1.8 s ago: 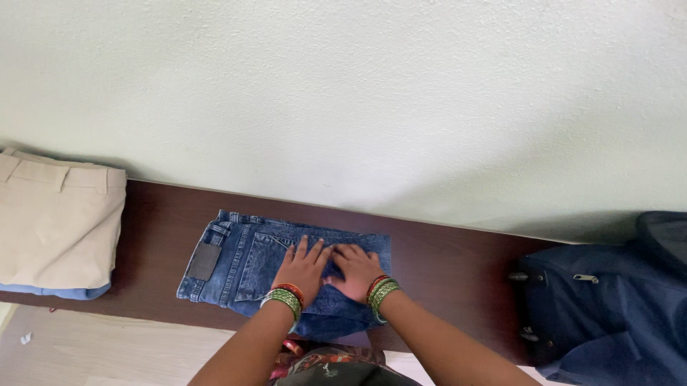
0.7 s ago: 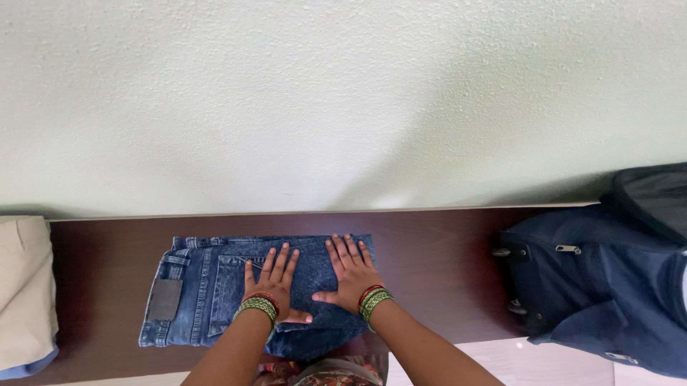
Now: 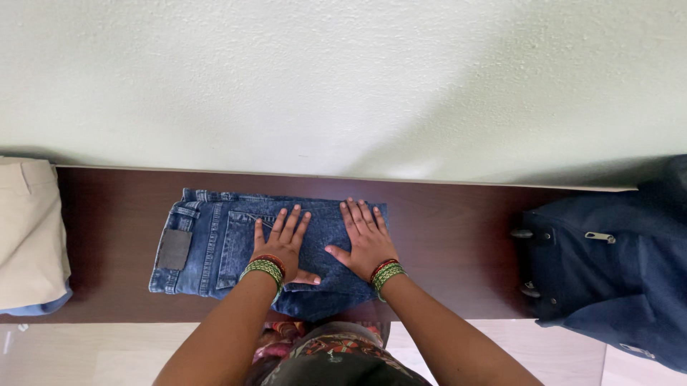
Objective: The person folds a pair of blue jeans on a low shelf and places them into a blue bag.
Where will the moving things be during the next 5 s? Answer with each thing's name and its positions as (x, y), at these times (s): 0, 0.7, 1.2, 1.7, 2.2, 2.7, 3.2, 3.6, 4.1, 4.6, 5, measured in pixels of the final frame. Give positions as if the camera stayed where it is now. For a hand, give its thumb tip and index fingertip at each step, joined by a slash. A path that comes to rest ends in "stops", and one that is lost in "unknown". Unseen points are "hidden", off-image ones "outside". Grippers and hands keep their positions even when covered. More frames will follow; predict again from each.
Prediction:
blue denim jeans: (270, 250) (270, 250) (270, 250) (304, 261) (298, 266) (315, 278) (364, 286) (360, 285) (353, 271) (354, 265) (358, 261)
left hand: (320, 286)/(307, 214) (316, 286)/(305, 213) (268, 260)/(249, 206) (215, 266)/(157, 224) (189, 269)/(167, 263) (210, 277)/(222, 288) (349, 277)/(340, 295) (396, 271)/(386, 282) (370, 267)/(376, 268) (369, 332)/(370, 257) (368, 328)/(374, 245)
right hand: (326, 248)/(344, 204) (325, 247)/(341, 203) (326, 256)/(338, 212) (288, 297)/(278, 262) (273, 301)/(271, 271) (243, 286)/(259, 269) (357, 264)/(337, 291) (427, 268)/(383, 294) (394, 310)/(389, 273) (404, 284)/(433, 248) (368, 273)/(384, 233)

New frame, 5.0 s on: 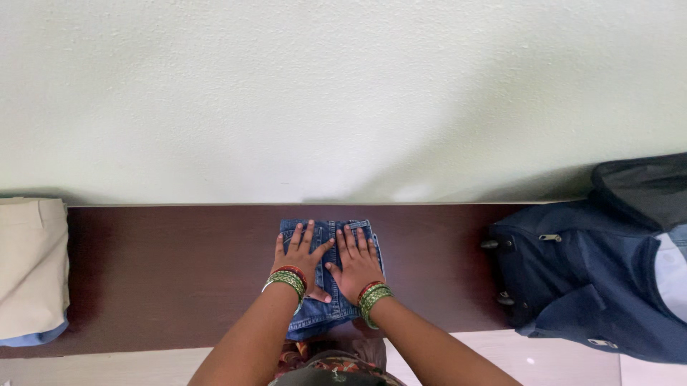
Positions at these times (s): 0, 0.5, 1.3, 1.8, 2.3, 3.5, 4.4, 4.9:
blue denim jeans: (331, 273) (331, 273) (331, 273) (333, 272) (317, 276) (321, 293) (342, 300) (403, 295)
left hand: (328, 306)/(332, 238) (329, 243)/(328, 219) (323, 240)/(321, 214) (317, 257)/(281, 235) (302, 277)/(252, 272) (284, 282)/(257, 291) (304, 297)/(285, 304) (377, 290)/(354, 297)
right hand: (328, 263)/(341, 230) (330, 251)/(342, 218) (327, 247)/(335, 214) (322, 249)/(329, 214) (330, 276)/(373, 239) (354, 287)/(362, 274) (378, 312)/(388, 299) (460, 324)/(465, 311)

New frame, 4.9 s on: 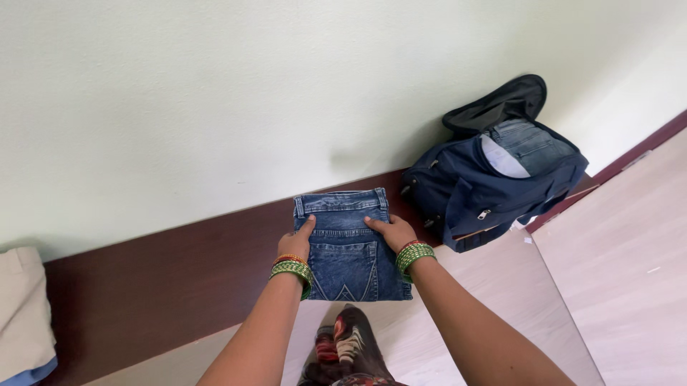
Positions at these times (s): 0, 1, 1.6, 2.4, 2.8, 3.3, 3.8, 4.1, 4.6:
blue denim jeans: (348, 246) (438, 192) (475, 185) (540, 166) (543, 142) (557, 113) (506, 135) (490, 135) (487, 139)
left hand: (313, 216)/(304, 236) (409, 156)/(392, 181) (448, 148)/(425, 171) (511, 128)/(484, 150) (513, 109)/(492, 133) (540, 93)/(535, 102) (495, 110)/(459, 124) (471, 115)/(444, 126) (464, 135)/(432, 138)
right hand: (366, 220)/(376, 222) (479, 159)/(475, 167) (522, 153)/(523, 161) (601, 131)/(594, 140) (597, 102)/(592, 113) (591, 68)/(597, 73) (521, 104)/(530, 105) (507, 107)/(513, 110) (508, 110)/(508, 103)

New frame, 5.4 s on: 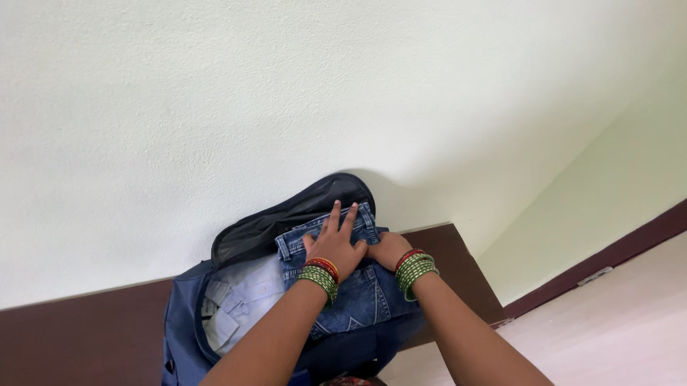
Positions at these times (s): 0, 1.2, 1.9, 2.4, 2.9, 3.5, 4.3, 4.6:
blue denim jeans: (346, 272) (361, 260) (360, 262) (354, 265) (342, 268) (349, 265) (367, 267) (357, 268)
left hand: (364, 244)/(353, 205) (395, 241)/(376, 203) (383, 240)/(379, 216) (367, 306)/(372, 229) (360, 322)/(369, 244) (351, 310)/(371, 242) (370, 297)/(379, 251) (359, 303)/(369, 257)
right hand: (362, 249)/(376, 243) (427, 187)/(411, 195) (381, 281)/(378, 223) (370, 284)/(369, 230) (361, 302)/(361, 259) (341, 300)/(349, 290) (316, 345)/(333, 332) (325, 345)/(332, 334)

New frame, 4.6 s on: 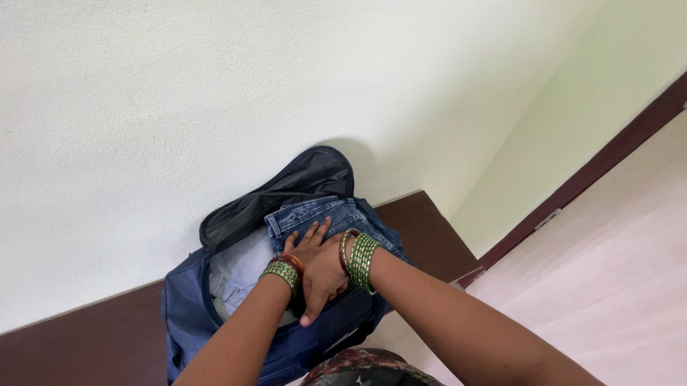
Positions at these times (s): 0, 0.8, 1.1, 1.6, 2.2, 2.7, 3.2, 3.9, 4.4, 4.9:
blue denim jeans: (333, 244) (310, 251) (310, 253) (317, 259) (310, 262) (302, 261) (303, 265) (300, 267) stops
left hand: (340, 279)/(345, 233) (327, 301)/(350, 250) (347, 292)/(355, 254) (357, 294)/(357, 249) (366, 285)/(354, 264) (377, 276)/(377, 270) (383, 281)/(389, 282) (368, 281)/(366, 269) (368, 281)/(359, 268) (359, 264)/(365, 258)
right hand: (306, 323)/(316, 312) (329, 325)/(314, 311) (333, 334)/(319, 318) (342, 265)/(353, 273) (327, 245)/(348, 214) (337, 239)/(337, 219) (354, 269)/(330, 234) (371, 262)/(325, 228) (375, 263)/(363, 224) (366, 251)/(366, 224)

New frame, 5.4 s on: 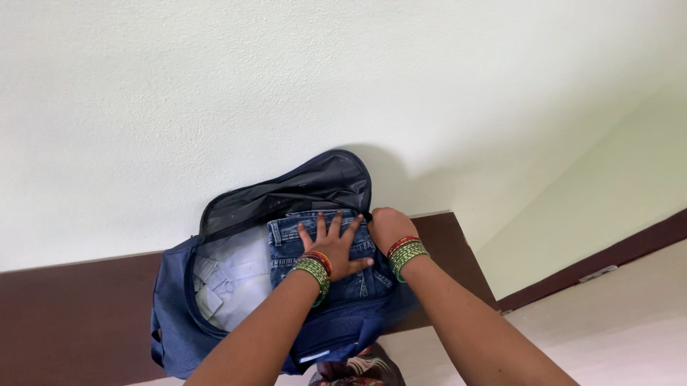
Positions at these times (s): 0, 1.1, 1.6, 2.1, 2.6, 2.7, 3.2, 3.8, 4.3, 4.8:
blue denim jeans: (326, 261) (334, 262) (335, 255) (335, 262) stops
left hand: (373, 263)/(360, 216) (330, 248)/(308, 219) (351, 248)/(327, 218) (330, 235)/(320, 212) (346, 290)/(336, 215) (345, 309)/(340, 222) (339, 313)/(329, 228) (337, 243)/(332, 220) (337, 239)/(332, 217) (338, 230)/(334, 210)
right hand: (371, 221)/(378, 222) (369, 227)/(378, 210) (375, 221)/(374, 206) (327, 247)/(342, 214) (371, 299)/(348, 226) (373, 301)/(347, 231) (361, 304)/(342, 231) (345, 239)/(348, 222) (339, 232)/(335, 209) (339, 222)/(337, 195)

